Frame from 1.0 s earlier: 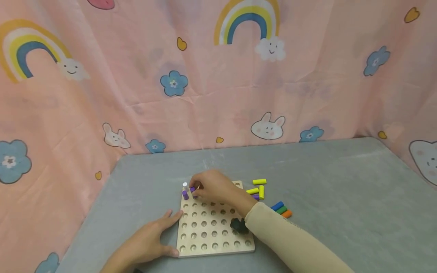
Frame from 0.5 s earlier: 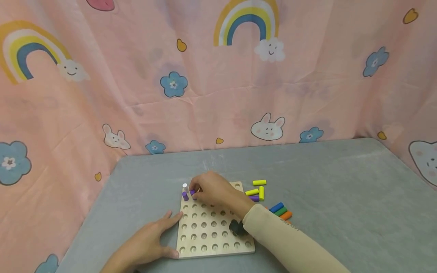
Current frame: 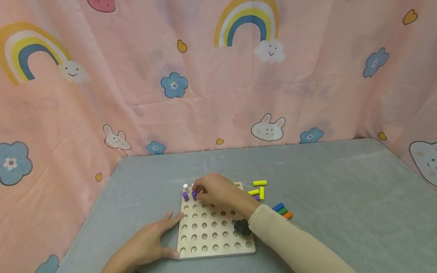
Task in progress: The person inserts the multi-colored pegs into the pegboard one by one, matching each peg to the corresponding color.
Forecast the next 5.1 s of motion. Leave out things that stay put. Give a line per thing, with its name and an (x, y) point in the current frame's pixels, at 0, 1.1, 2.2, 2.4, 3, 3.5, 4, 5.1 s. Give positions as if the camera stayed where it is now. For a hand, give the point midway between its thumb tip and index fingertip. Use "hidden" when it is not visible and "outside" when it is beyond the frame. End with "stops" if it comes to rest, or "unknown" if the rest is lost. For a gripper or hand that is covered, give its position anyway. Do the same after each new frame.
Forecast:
purple peg: (257, 198) (257, 198) (250, 200) (249, 197) (249, 193) (246, 186) (219, 186) (203, 194)
right hand: (201, 193) (262, 183) (252, 201) (251, 196) (252, 193) (249, 187) (223, 188) (208, 193)

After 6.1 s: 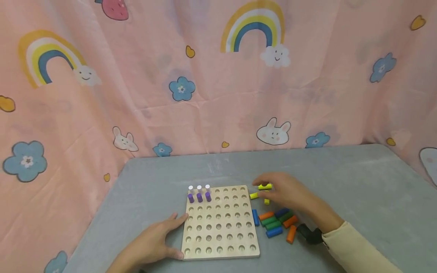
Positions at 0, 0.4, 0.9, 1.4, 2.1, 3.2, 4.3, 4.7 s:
yellow peg: (265, 187) (265, 187) (265, 187) (268, 192) (272, 193) (278, 200) (209, 200) (193, 202)
right hand: (260, 190) (273, 185) (271, 190) (272, 195) (273, 196) (279, 199) (212, 199) (198, 200)

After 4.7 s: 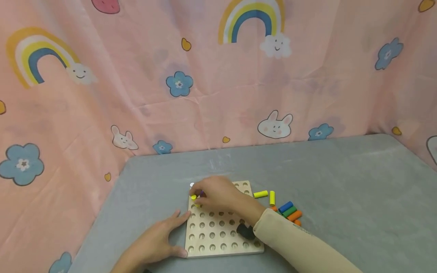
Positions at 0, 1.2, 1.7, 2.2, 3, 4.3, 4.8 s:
yellow peg: (272, 198) (272, 198) (272, 198) (272, 198) (271, 199) (266, 191) (246, 191)
right hand: (199, 198) (199, 202) (240, 188) (275, 180) (275, 200) (269, 191) (250, 191)

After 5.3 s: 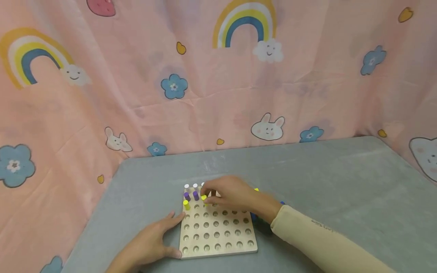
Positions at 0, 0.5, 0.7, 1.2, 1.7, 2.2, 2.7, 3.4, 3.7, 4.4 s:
yellow peg: (205, 199) (195, 202) stops
right hand: (209, 199) (200, 201) (200, 202) (201, 203) (227, 195) (261, 183) (260, 191) (259, 199) (258, 201) (256, 196)

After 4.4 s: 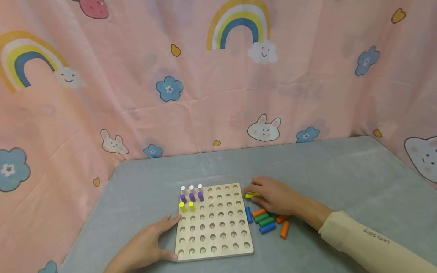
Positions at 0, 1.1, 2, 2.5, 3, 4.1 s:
yellow peg: (251, 195) (237, 194) (203, 201) (201, 204) stops
right hand: (252, 197) (240, 192) (207, 200) (206, 204) (212, 201) (287, 224)

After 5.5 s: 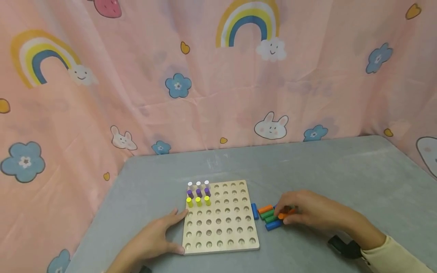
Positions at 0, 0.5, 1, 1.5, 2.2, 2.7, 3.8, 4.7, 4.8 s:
orange peg: (283, 216) (274, 207) (231, 202) (197, 206) (188, 210) stops
right hand: (284, 219) (276, 211) (235, 205) (203, 208) (195, 211) (208, 210) (289, 219) (287, 217) (286, 217)

